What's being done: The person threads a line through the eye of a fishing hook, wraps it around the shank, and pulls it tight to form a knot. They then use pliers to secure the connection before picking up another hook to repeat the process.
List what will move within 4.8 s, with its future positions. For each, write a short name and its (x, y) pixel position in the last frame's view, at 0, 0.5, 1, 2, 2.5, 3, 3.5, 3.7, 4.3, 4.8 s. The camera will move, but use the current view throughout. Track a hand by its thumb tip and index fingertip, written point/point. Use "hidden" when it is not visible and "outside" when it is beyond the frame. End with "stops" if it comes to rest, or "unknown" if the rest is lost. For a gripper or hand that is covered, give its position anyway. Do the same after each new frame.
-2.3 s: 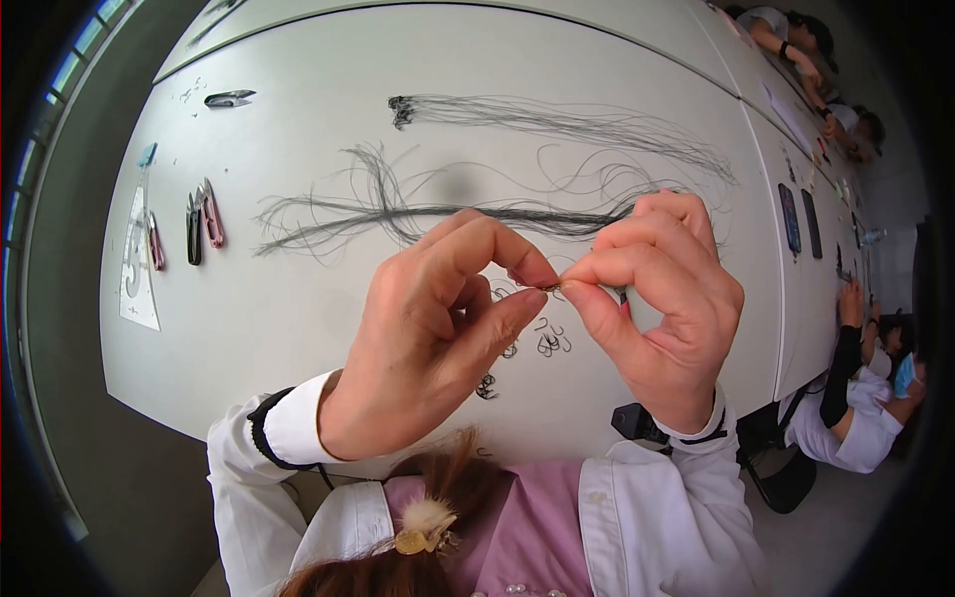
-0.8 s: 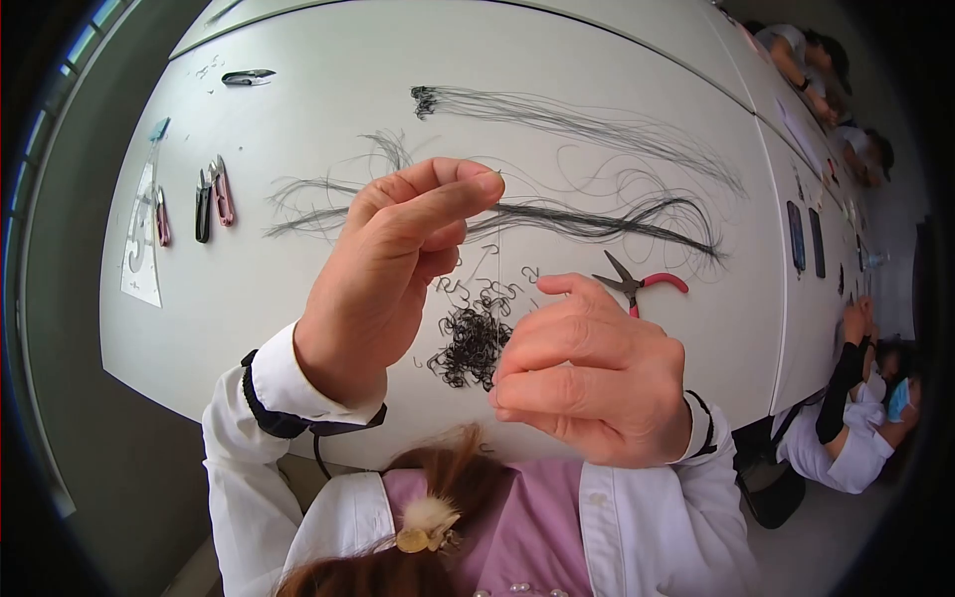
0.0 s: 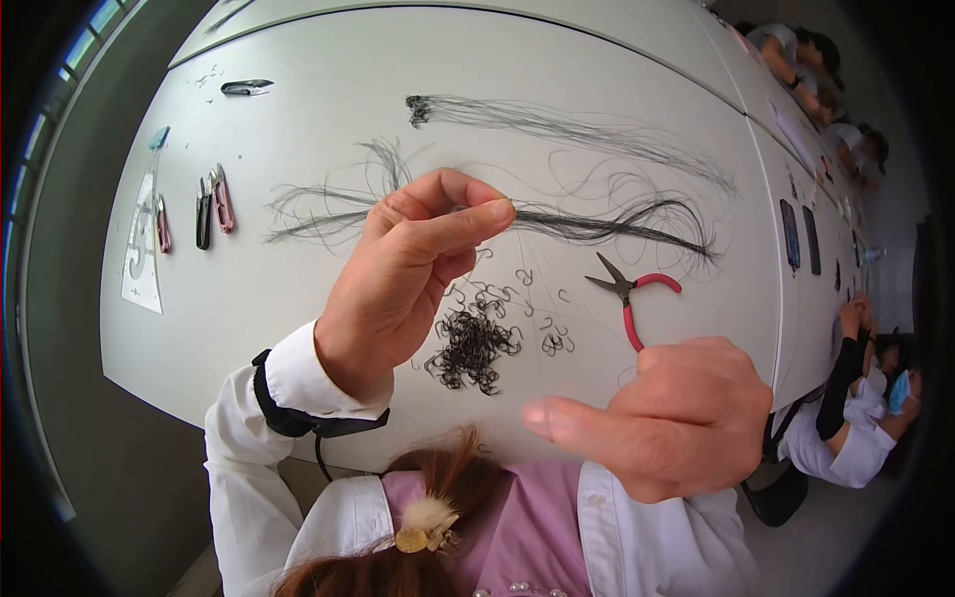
black fishing hook with thin line: (510, 203) (428, 131) (451, 135) (546, 244) (547, 245) (540, 240) (548, 256) stops
left hand: (505, 206)/(492, 206) (421, 133)/(418, 138) (436, 141)/(436, 147) (531, 259)/(521, 246) (539, 256)/(522, 248) (528, 251)/(511, 241) (541, 274)/(522, 257) (541, 281)/(522, 260) (548, 264)/(519, 256) (540, 261)/(527, 254)
right hand: (598, 414)/(554, 407) (431, 478)/(400, 454) (429, 485)/(413, 469) (561, 257)/(567, 245) (564, 255)/(572, 247) (559, 256)/(564, 250) (572, 263)/(579, 256) (574, 269)/(580, 258) (551, 268)/(566, 251) (550, 277)/(569, 250)

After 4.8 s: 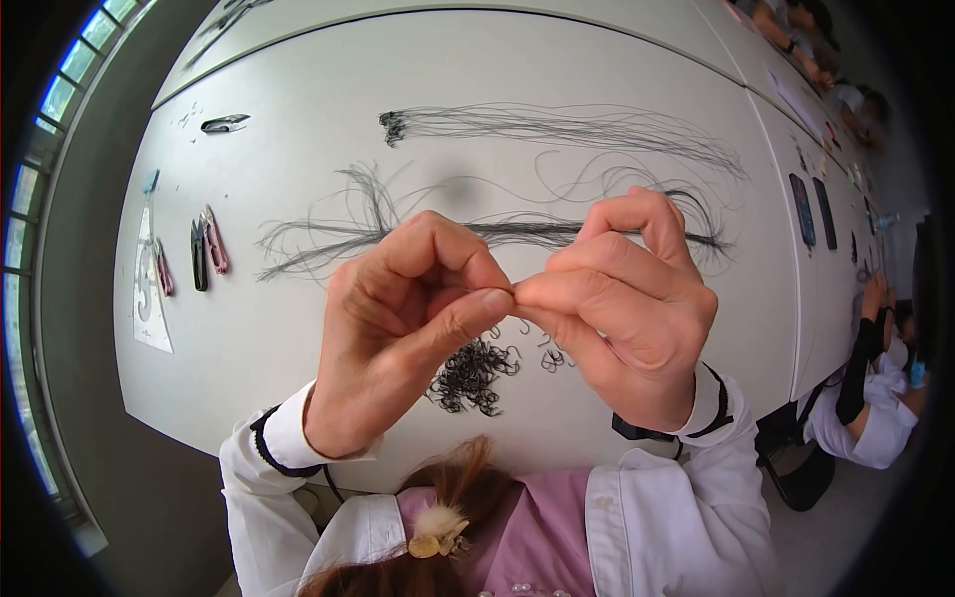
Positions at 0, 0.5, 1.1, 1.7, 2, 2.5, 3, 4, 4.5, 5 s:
black fishing hook with thin line: (512, 294) (505, 294) (498, 282) (504, 291) (507, 296) (508, 299) (508, 298) (506, 242) (500, 224) (484, 300)
red-handled needle-nose pliers: (622, 295) (622, 295) (622, 295) (651, 303) (637, 330) (609, 318) (611, 321) (820, 322) (841, 336) (679, 352)
left hand: (504, 304)/(488, 299) (482, 304)/(469, 293) (486, 294)/(475, 285) (491, 303)/(484, 292) (503, 313)/(483, 299) (506, 315)/(478, 300) (502, 314)/(477, 304) (450, 275)/(429, 274) (440, 264)/(421, 267) (485, 323)/(467, 285)
right hand: (524, 313)/(537, 287) (536, 319)/(541, 310) (645, 361)/(652, 283) (664, 336)/(662, 294) (651, 351)/(656, 297) (626, 343)/(628, 290) (628, 336)/(630, 295) (815, 342)/(821, 324) (831, 349)/(839, 340) (697, 372)/(701, 335)

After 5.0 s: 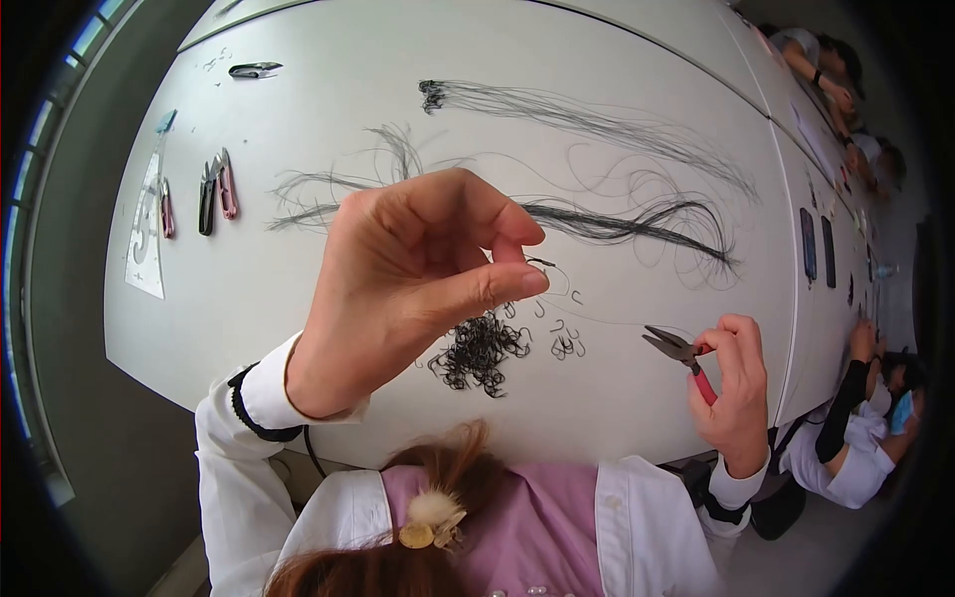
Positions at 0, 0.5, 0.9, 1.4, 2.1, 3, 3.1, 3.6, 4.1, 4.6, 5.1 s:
black fishing hook with thin line: (539, 263) (541, 254) (545, 261) (545, 257) (541, 232) (546, 248) (544, 247) (542, 246) (543, 253) (544, 250) (537, 246)
red-handled needle-nose pliers: (689, 354) (637, 365) (633, 357) stops
left hand: (537, 286)/(523, 245) (552, 275)/(523, 223) (553, 287)/(517, 224) (535, 275)/(496, 200) (530, 236)/(511, 247) (532, 260)/(512, 263) (530, 260)/(510, 262) (529, 260)/(509, 262) (531, 266)/(508, 270) (526, 259)/(507, 265) (524, 254)/(502, 261)
right hand: (704, 376)/(713, 339) (626, 399)/(651, 350) (633, 378)/(649, 336) (577, 277)/(568, 259) (576, 245)/(564, 227) (578, 254)/(568, 236) stops

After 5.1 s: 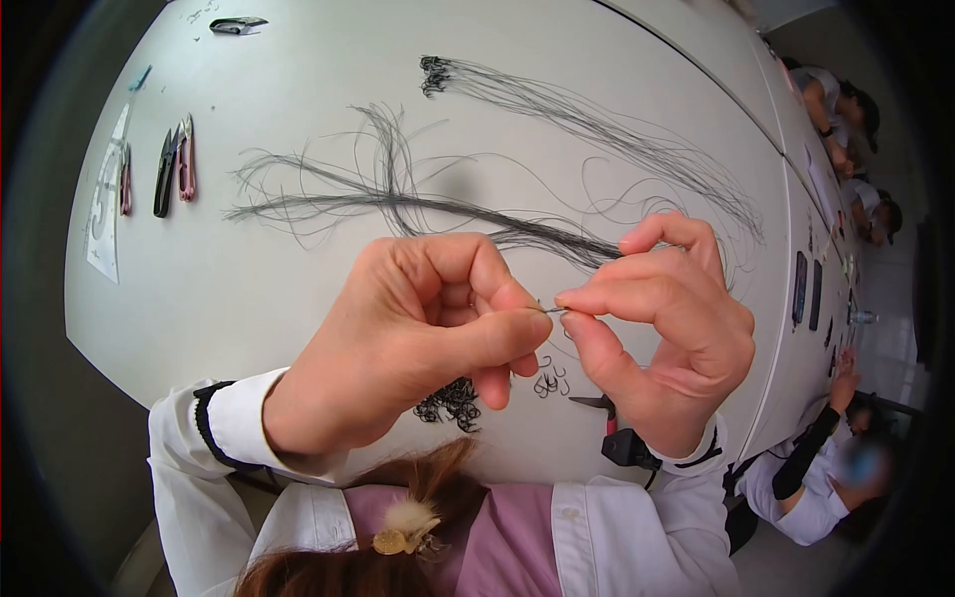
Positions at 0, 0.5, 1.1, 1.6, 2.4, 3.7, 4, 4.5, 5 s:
black fishing hook with thin line: (551, 310) (563, 325) (577, 342) (566, 345) (563, 356) (558, 365) (558, 378) (555, 381) (559, 387)
left hand: (534, 322)/(506, 330) (490, 337)/(520, 325) (524, 352)/(541, 325) (500, 343)/(530, 345) (524, 361)/(542, 350) (495, 365)/(528, 365) (494, 385)/(512, 393) (495, 393)/(514, 404) (499, 392)/(507, 409)
right hand: (587, 314)/(583, 302) (580, 336)/(588, 327) (591, 340)/(608, 343) (589, 356)/(599, 361) (562, 365)/(586, 359) (568, 369)/(575, 350) (575, 372)/(580, 366) (572, 376)/(582, 373) (579, 380)/(583, 377)

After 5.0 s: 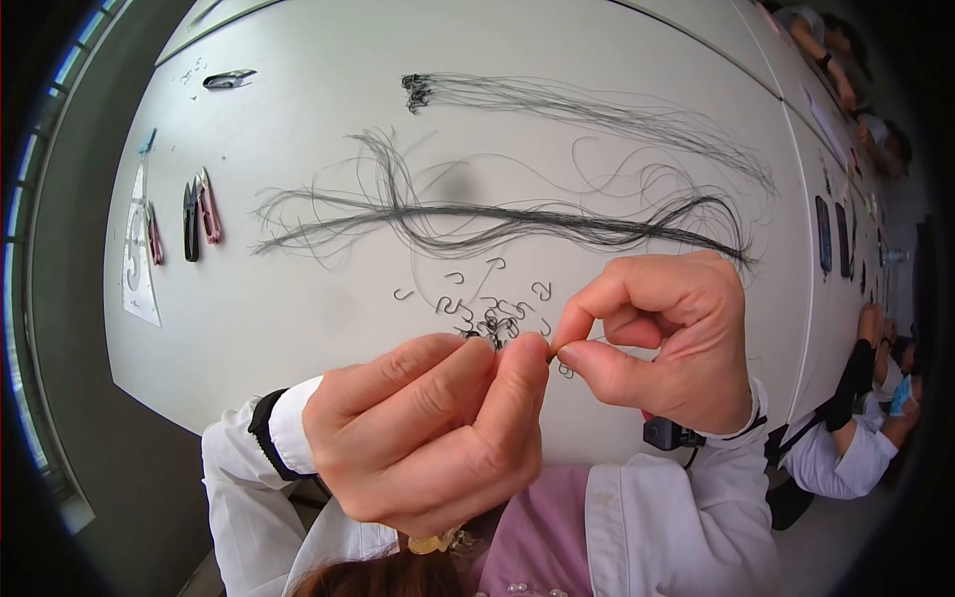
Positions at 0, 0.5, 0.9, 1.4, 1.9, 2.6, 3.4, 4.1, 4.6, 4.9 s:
left hand: (495, 366)/(503, 380) (507, 370)/(511, 394) (505, 372)/(515, 395) (515, 371)/(517, 398) (513, 368)/(505, 403) (514, 368)/(501, 405) (516, 372)/(510, 403) (516, 371)/(512, 399) (508, 363)/(517, 370) (508, 363)/(514, 374)
right hand: (574, 348)/(574, 344) (583, 359)/(583, 352) (579, 368)/(578, 365) (578, 365)/(576, 362) (576, 369)/(574, 366) (577, 368)/(577, 368) (582, 363)/(580, 365) (576, 366)/(573, 367) (582, 364)/(574, 350) (582, 365)/(575, 349)

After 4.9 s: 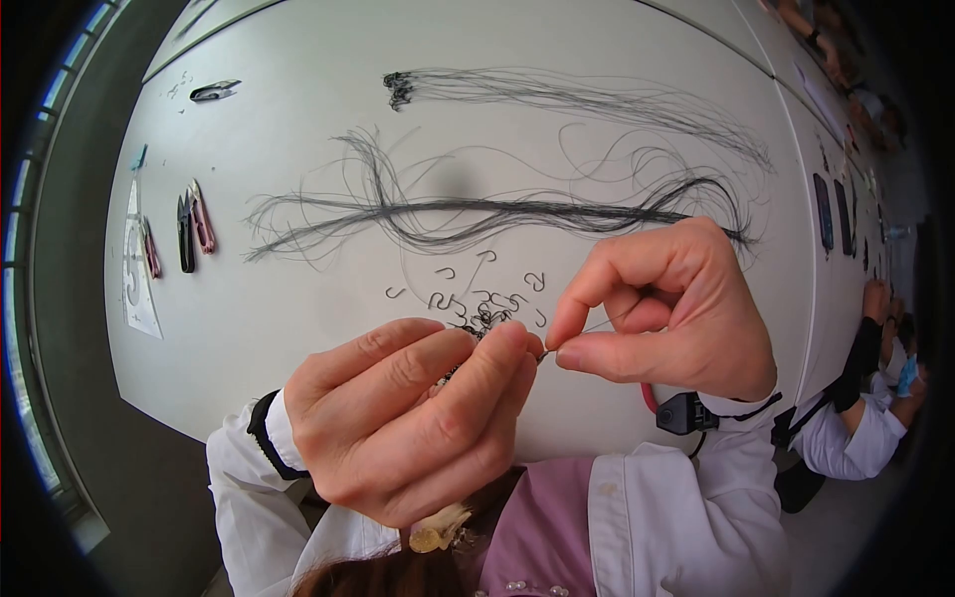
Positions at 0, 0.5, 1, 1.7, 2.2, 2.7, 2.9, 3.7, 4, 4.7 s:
black fishing hook with thin line: (545, 354) (536, 345) (419, 210) (410, 77) (396, 83) hidden hidden hidden hidden hidden
small black fishing hook: (486, 255) (486, 255) (486, 255) (486, 255) (486, 255) (486, 255) (486, 255) (486, 255) (484, 267) (466, 282)
left hand: (493, 357)/(499, 368) (499, 345)/(507, 350) (410, 210)/(389, 220) (414, 85)/(397, 89) (379, 77)/(382, 83) (439, 201)/(444, 193) (434, 207)/(440, 199) (430, 227)/(438, 220) (422, 273)/(422, 266) (419, 280)/(426, 277)
right hand: (571, 356)/(562, 340) (563, 354)/(564, 347) (672, 244)/(669, 244) (788, 166)/(785, 161) (643, 272)/(633, 247) (542, 343)/(544, 335) (540, 321)/(545, 309) (530, 228)/(527, 230) (504, 263)/(509, 261) (485, 280)/(491, 277)

